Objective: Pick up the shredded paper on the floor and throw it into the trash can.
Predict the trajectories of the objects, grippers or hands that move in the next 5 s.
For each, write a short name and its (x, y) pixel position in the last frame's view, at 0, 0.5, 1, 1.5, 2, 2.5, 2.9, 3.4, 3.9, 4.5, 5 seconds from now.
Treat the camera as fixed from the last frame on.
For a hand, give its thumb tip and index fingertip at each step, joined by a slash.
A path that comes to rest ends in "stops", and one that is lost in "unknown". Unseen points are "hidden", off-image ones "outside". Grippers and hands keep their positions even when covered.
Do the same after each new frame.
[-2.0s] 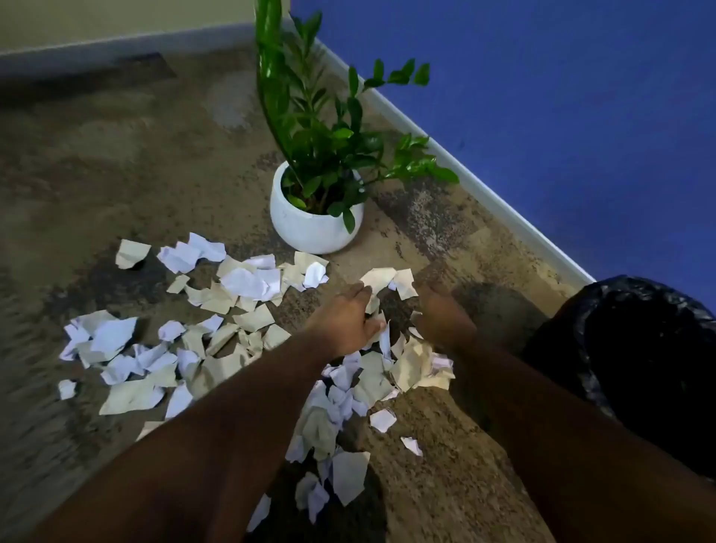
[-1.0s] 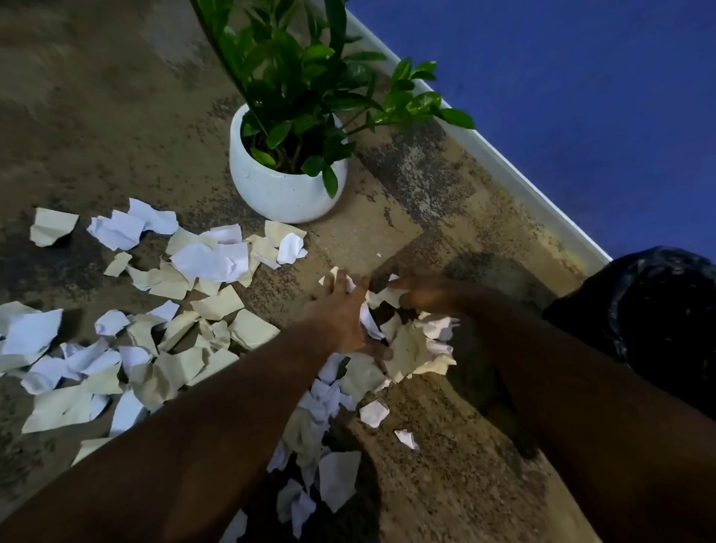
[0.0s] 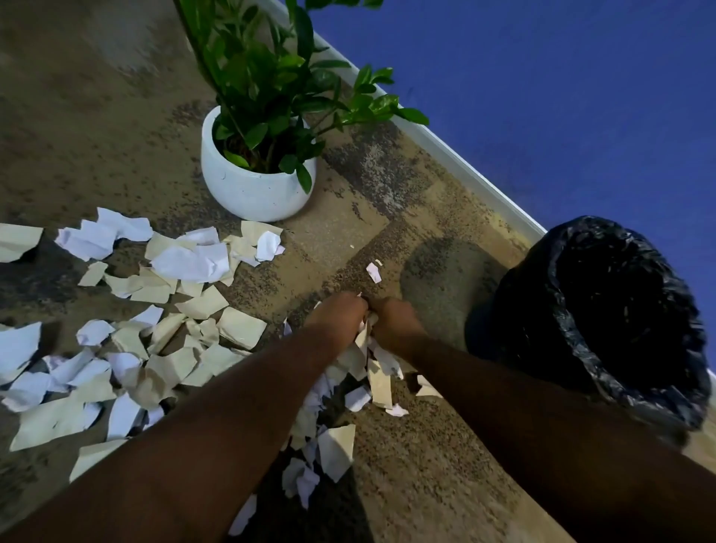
bunch of white and beige paper scraps: (367, 336) (389, 296) (530, 265) (700, 301) (648, 309) (589, 335) hidden hidden hidden hidden hidden
left hand: (356, 317)/(357, 314) (369, 268)/(369, 263) (499, 231)/(505, 238) (657, 252)/(651, 258) (635, 305)/(654, 255) (593, 266)/(597, 224) (410, 262)/(410, 222) (315, 285)/(316, 275) (353, 259)/(353, 243) (347, 243)/(353, 230) (330, 273)/(336, 270)
right hand: (377, 320)/(366, 311) (399, 273)/(393, 271) (537, 230)/(526, 233) (692, 261)/(691, 268) (640, 297)/(637, 288) (633, 249)/(615, 239) (482, 232)/(463, 219) (375, 269)/(386, 279) (380, 273)/(378, 261) (382, 266)/(379, 260) (382, 273)/(382, 274)

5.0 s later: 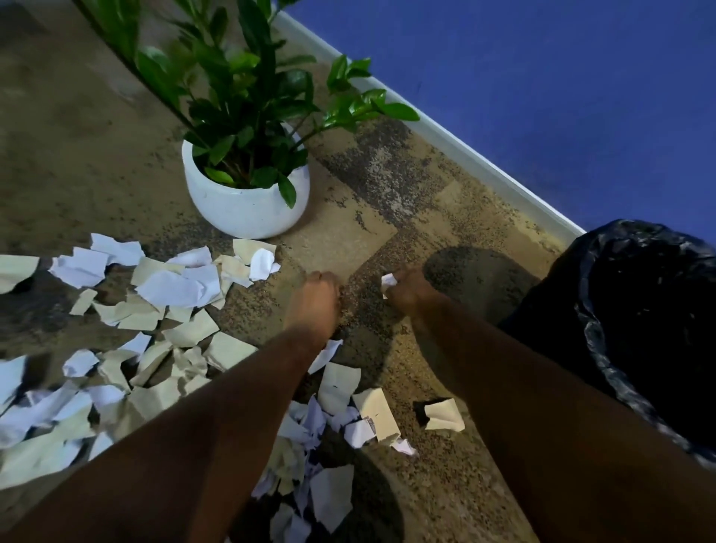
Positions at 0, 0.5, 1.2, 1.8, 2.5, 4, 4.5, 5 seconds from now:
small white paper scrap: (388, 282) (450, 244) (676, 336) hidden hidden hidden hidden hidden
bunch of white and beige paper scraps: (367, 410) (367, 410) (367, 410) (367, 410) (361, 406) (377, 348) (574, 261) (706, 312)
left hand: (326, 292)/(334, 288) (426, 267)/(431, 260) (656, 339)/(688, 329) (523, 344)/(518, 285) (337, 453)/(347, 347) (371, 367)/(367, 366) (613, 289)/(579, 274) (713, 376)/outside
right hand: (386, 288)/(388, 289) (446, 256)/(442, 254) (684, 347)/(688, 347) (689, 287)/(690, 282) (424, 473)/(429, 396) (375, 378)/(381, 370) (607, 298)/(599, 294) outside

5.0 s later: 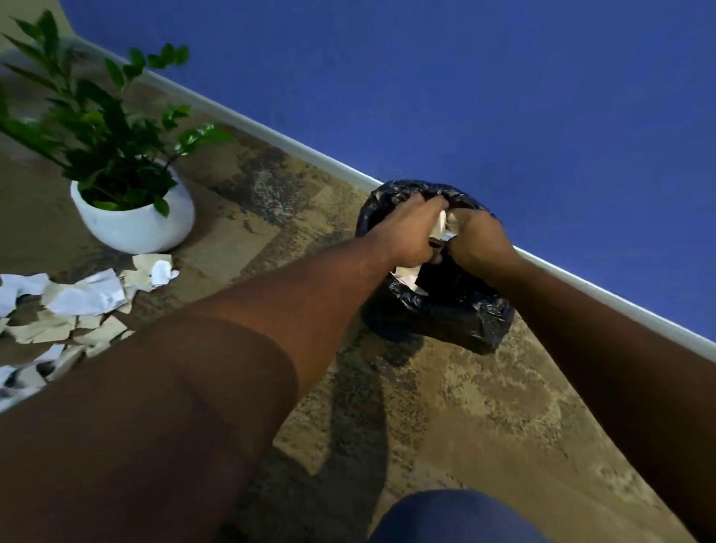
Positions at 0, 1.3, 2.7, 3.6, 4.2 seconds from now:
bunch of white and beige paper scraps: hidden (175, 392) (175, 377) (378, 213) (431, 282)
left hand: (437, 260)/(442, 207) (155, 410)/(125, 338) (162, 369)/(155, 367) (359, 206)/(365, 204) (427, 272)/(433, 214)
right hand: (446, 244)/(441, 226) (178, 401)/(173, 334) (189, 364)/(178, 368) (406, 208)/(394, 209) (450, 259)/(440, 232)

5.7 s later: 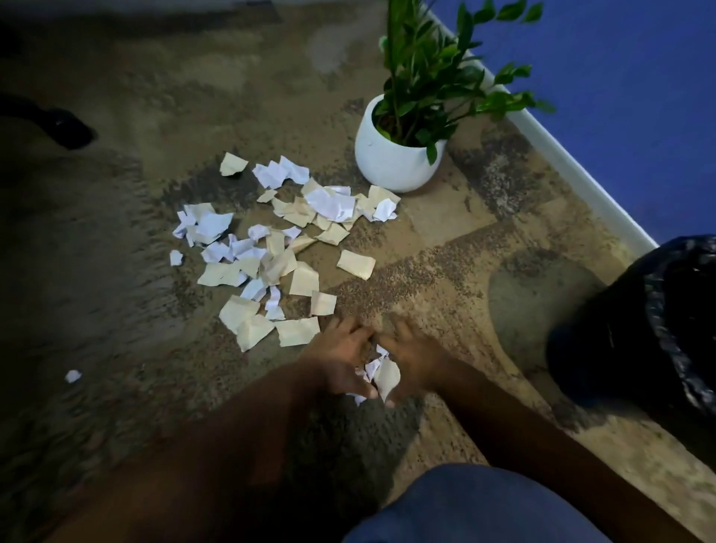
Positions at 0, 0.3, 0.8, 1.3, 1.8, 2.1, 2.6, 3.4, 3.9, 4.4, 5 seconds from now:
bunch of mostly white paper scraps: (379, 374) (383, 369) (400, 366) (396, 359) (402, 350) (435, 329) (667, 265) (711, 371) hidden hidden hidden
bunch of beige paper scraps: (307, 321) (307, 321) (307, 321) (310, 320) (330, 309) (380, 293) (682, 232) hidden hidden hidden hidden
bunch of white and beige paper scraps: (260, 266) (260, 266) (260, 266) (260, 266) (260, 266) (260, 266) (260, 266) (260, 266) (260, 266) (279, 261) (280, 262)
left hand: (376, 393)/(374, 331) (373, 371)/(375, 342) (376, 357)/(378, 355) (327, 322)/(335, 315) (324, 307)/(325, 306) (371, 295)/(374, 292) (655, 232)/(655, 235) outside (449, 246)/(446, 211) (290, 296)/(255, 224) (275, 295)/(253, 226)
right hand: (389, 404)/(372, 329) (388, 392)/(379, 342) (401, 368)/(394, 358) (404, 364)/(399, 355) (409, 355)/(410, 369) (439, 323)/(443, 346) (673, 277)/(670, 280) outside (478, 241)/(483, 212) (339, 294)/(360, 233) (300, 287)/(286, 215)

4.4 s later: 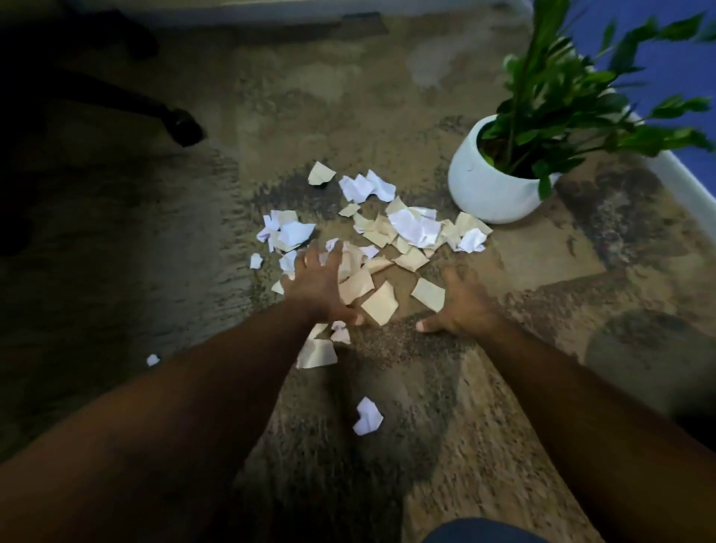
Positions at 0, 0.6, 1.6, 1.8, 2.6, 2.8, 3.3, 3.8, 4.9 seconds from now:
bunch of white and beige paper scraps: (352, 280) (350, 277) (405, 287) (460, 277) outside outside outside hidden hidden
bunch of beige paper scraps: (317, 348) (317, 348) (317, 348) hidden hidden hidden hidden hidden (286, 331)
left hand: (360, 321)/(337, 241) (344, 316)/(333, 241) (385, 284)/(397, 283) (440, 280)/(445, 277) outside outside outside outside (271, 320)/(280, 294)
right hand: (413, 329)/(444, 264) (370, 311)/(368, 234) (408, 290)/(401, 280) (457, 277)/(454, 274) outside outside outside outside (296, 375)/(302, 296)

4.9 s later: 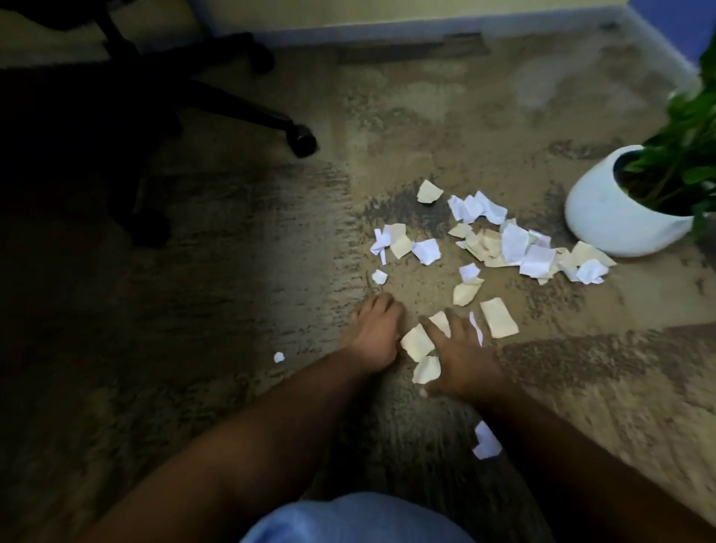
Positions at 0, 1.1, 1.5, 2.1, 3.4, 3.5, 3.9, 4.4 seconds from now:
bunch of beige paper scraps: (425, 348) (469, 328) (630, 266) outside hidden hidden hidden hidden
left hand: (393, 334)/(399, 309) (405, 290)/(410, 294) (552, 241)/(553, 245) outside (608, 332)/(610, 322) (540, 341)/(550, 322) (475, 388)/(481, 372) (434, 354)/(437, 346)
right hand: (418, 390)/(424, 313) (474, 331)/(473, 327) (623, 275)/(621, 273) outside (620, 349)/(618, 335) (537, 388)/(534, 360) (477, 446)/(467, 402) (486, 401)/(473, 388)

